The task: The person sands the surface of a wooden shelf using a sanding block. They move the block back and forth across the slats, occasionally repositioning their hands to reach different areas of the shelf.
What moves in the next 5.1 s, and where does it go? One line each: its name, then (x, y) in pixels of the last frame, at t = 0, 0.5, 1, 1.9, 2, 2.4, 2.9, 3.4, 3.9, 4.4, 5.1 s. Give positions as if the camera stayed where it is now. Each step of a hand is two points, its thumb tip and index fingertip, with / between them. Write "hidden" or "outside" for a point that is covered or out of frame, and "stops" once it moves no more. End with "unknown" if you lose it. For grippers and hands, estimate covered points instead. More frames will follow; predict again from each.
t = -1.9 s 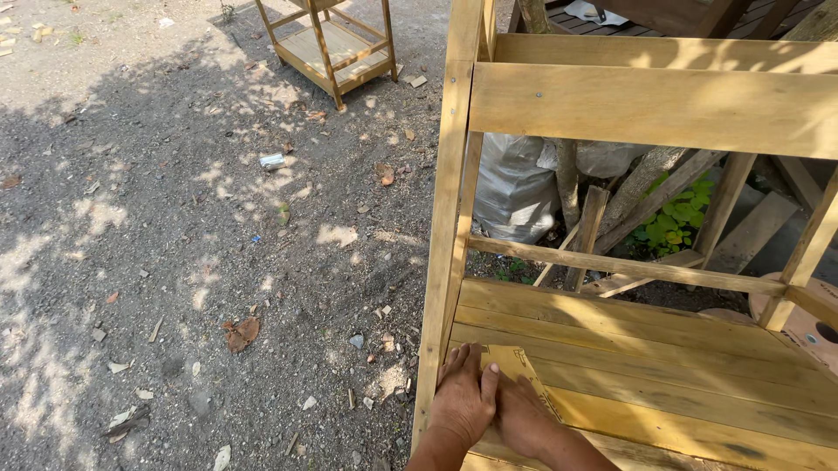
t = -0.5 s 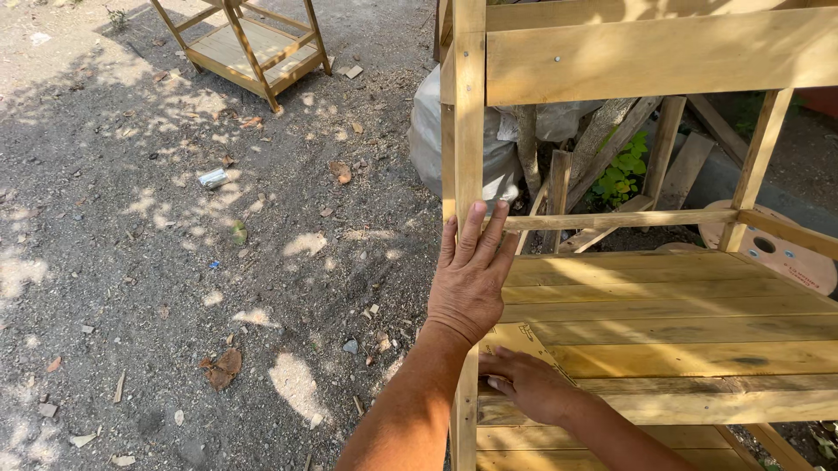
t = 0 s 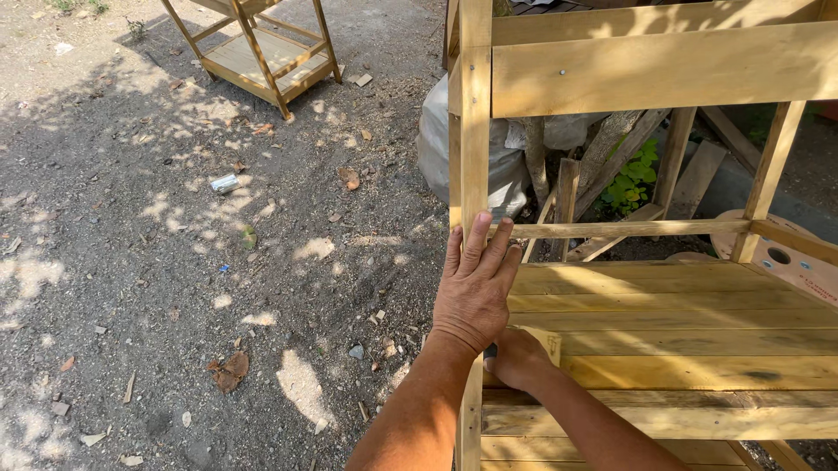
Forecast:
folded yellow sandpaper sheet: (534, 353) (516, 369) (510, 366) (520, 380) (518, 386) (562, 357) (544, 351) (542, 349) (552, 347) (556, 347) (698, 348)
left hand: (496, 279)/(516, 248) (498, 279)/(516, 254) (503, 282)/(515, 256) (494, 280)/(510, 255) (494, 279)/(511, 254) (490, 279)/(507, 256) (491, 279)/(508, 257) (491, 280)/(508, 259) (487, 281)/(504, 259) (478, 280)/(497, 260) (464, 293)/(473, 268)
right hand: (483, 364)/(487, 343) (460, 349)/(473, 346) (445, 320)/(447, 294) (474, 380)/(471, 356) (480, 389)/(472, 374) (558, 387)/(553, 383) (559, 392)/(531, 389) (555, 395)/(524, 385) (566, 397)/(544, 385) (565, 388)/(543, 382) (719, 402)/(689, 381)

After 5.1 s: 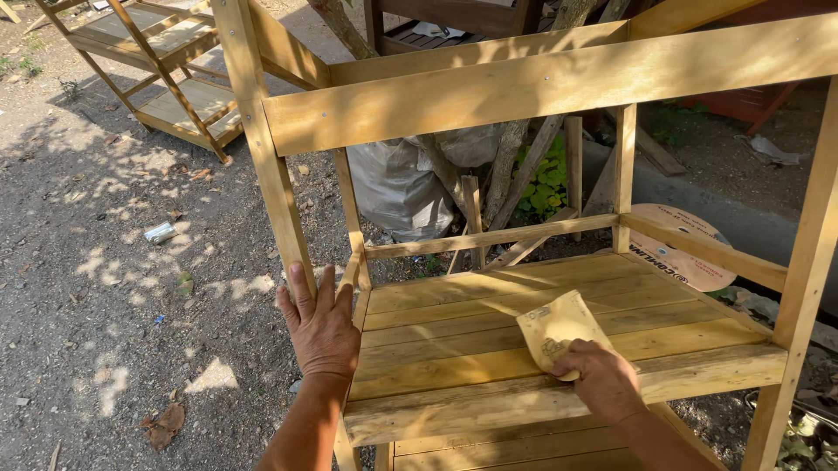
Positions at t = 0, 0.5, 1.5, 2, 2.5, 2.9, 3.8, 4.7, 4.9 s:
folded yellow sandpaper sheet: (563, 335) (597, 329) (538, 336) (441, 353) (413, 390) (427, 386) (513, 373) (662, 348) (638, 349)
left hand: (335, 311)/(344, 287) (448, 359)/(434, 339) (411, 348)/(412, 354) (397, 337)/(405, 344) (388, 317)/(390, 304) (405, 318)/(407, 320) (435, 317)/(435, 319) (566, 322)/(560, 322) (609, 319)/(602, 315)
right hand: (583, 383)/(558, 367) (625, 375)/(598, 369) (548, 373)/(535, 375) (446, 391)/(425, 391) (363, 420)/(367, 400) (397, 415)/(397, 398) (521, 419)/(501, 384) (646, 369)/(633, 343) (635, 378)/(619, 354)

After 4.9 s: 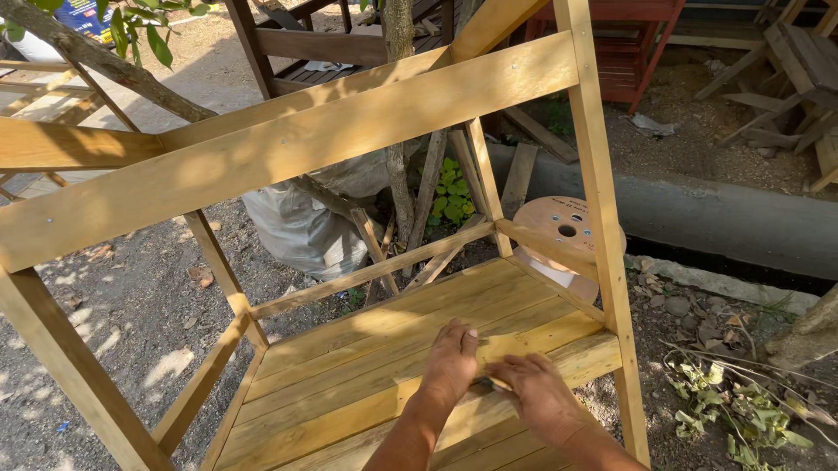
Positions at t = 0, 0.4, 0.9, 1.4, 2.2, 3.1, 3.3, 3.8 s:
folded yellow sandpaper sheet: (504, 358) (527, 322) (515, 336) (525, 338) (569, 346) (570, 337) (570, 343) (575, 345)
left hand: (474, 335)/(474, 330) (524, 340)/(522, 307) (537, 343)/(535, 344) (565, 318)/(564, 316) (571, 320)/(564, 319) (571, 313)/(565, 317) (578, 323)/(571, 318) (584, 328)/(582, 324)
right hand: (504, 389)/(488, 368) (524, 322)/(525, 311) (564, 239)/(563, 228) (598, 275)/(578, 252) (615, 248)/(576, 266) (619, 249)/(580, 259) stops

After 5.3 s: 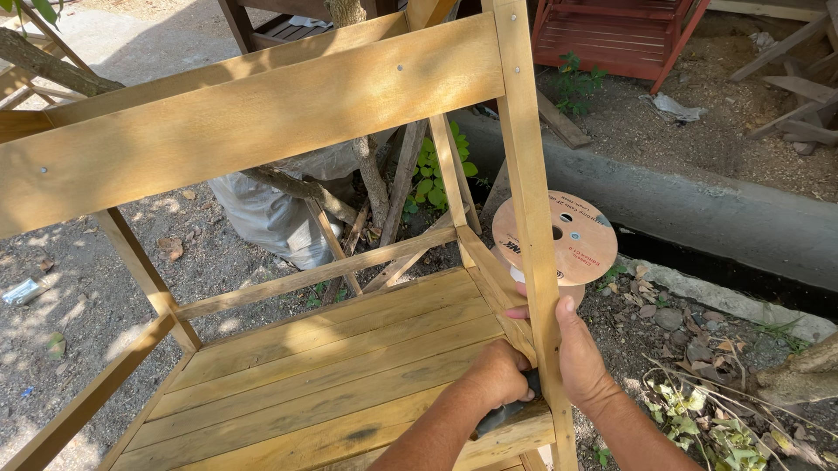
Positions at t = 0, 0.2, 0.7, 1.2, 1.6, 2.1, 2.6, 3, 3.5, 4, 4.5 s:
folded yellow sandpaper sheet: (508, 400) (510, 389) (509, 394) (513, 384) (403, 363) (456, 369) (412, 364) (323, 391) (332, 395) (373, 405) (405, 393)
left hand: (533, 395)/(532, 370) (527, 386)/(528, 359) (527, 394)/(529, 371) (525, 379)/(525, 366) (447, 366)/(456, 351) (505, 377)/(505, 346) (445, 361)/(441, 336) (363, 378)/(358, 359) (367, 415)/(368, 383) (398, 411)/(406, 381) (421, 421)/(437, 415)
right hand: (574, 292)/(520, 290) (579, 260)/(505, 273) (574, 234)/(510, 295) (562, 235)/(512, 294) (562, 234)/(512, 293) (566, 232)/(511, 290) (566, 230)/(511, 289) (563, 230)/(511, 288) (579, 233)/(508, 270) (448, 353)/(449, 336) (458, 353)/(466, 354)

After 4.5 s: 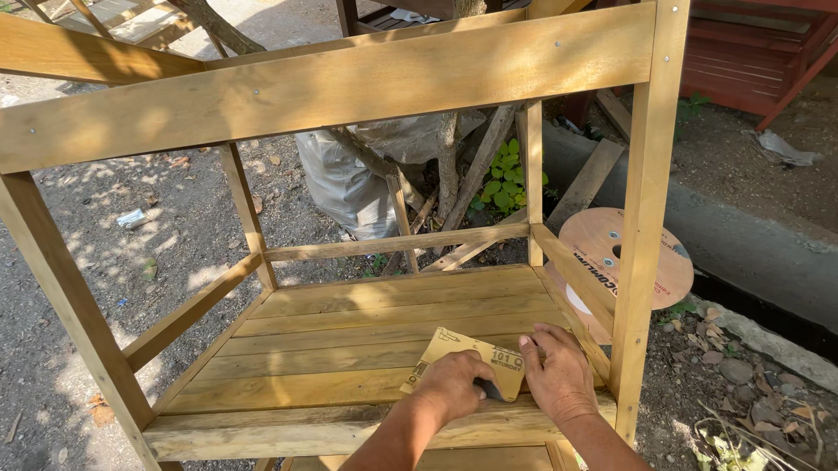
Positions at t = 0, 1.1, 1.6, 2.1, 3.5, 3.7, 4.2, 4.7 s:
folded yellow sandpaper sheet: (465, 366) (456, 376) (482, 376) (482, 375) (294, 385) (269, 386) (244, 388) (302, 373)
left hand: (476, 396)/(493, 393) (467, 411)/(489, 406) (502, 411)/(520, 409) (501, 408)/(519, 405) (305, 410)/(318, 412) (295, 413)/(295, 412) (263, 416)/(266, 411) (319, 393)/(328, 389)
right hand: (525, 340)/(530, 343) (541, 341)/(552, 360) (557, 337)/(551, 339) (610, 319)/(571, 305) (452, 343)/(467, 351) (447, 344)/(466, 355) (445, 347)/(464, 358) (445, 356)/(463, 359)

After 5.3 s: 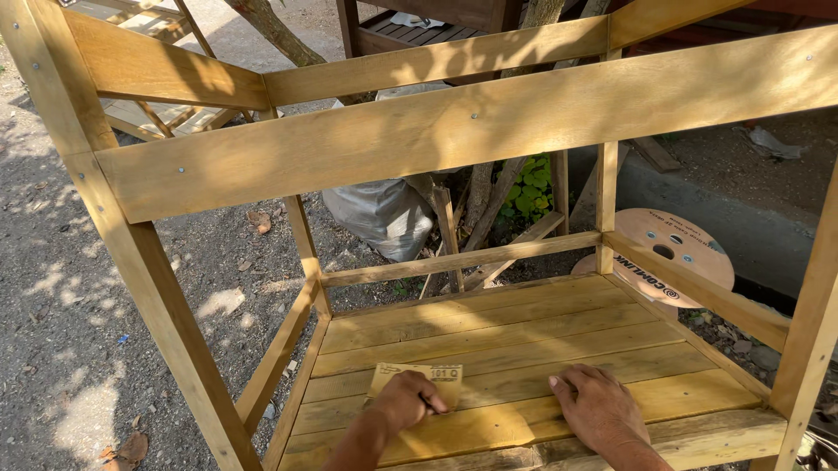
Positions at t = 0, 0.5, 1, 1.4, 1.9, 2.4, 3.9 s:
folded yellow sandpaper sheet: (415, 390) (458, 381) (455, 382) (399, 386) (558, 364) (642, 356) (416, 368)
left hand: (421, 411)/(440, 411) (475, 403)/(487, 400) (473, 398)/(488, 394) (414, 408)/(430, 401) (584, 374)/(596, 366) (691, 365)/(692, 357) (438, 381)/(447, 386)
right hand: (555, 379)/(565, 384) (554, 378)/(564, 382) (557, 370)/(564, 375) (648, 341)/(626, 347) (709, 334)/(685, 321) (719, 339)/(693, 323) (649, 348)/(660, 357)

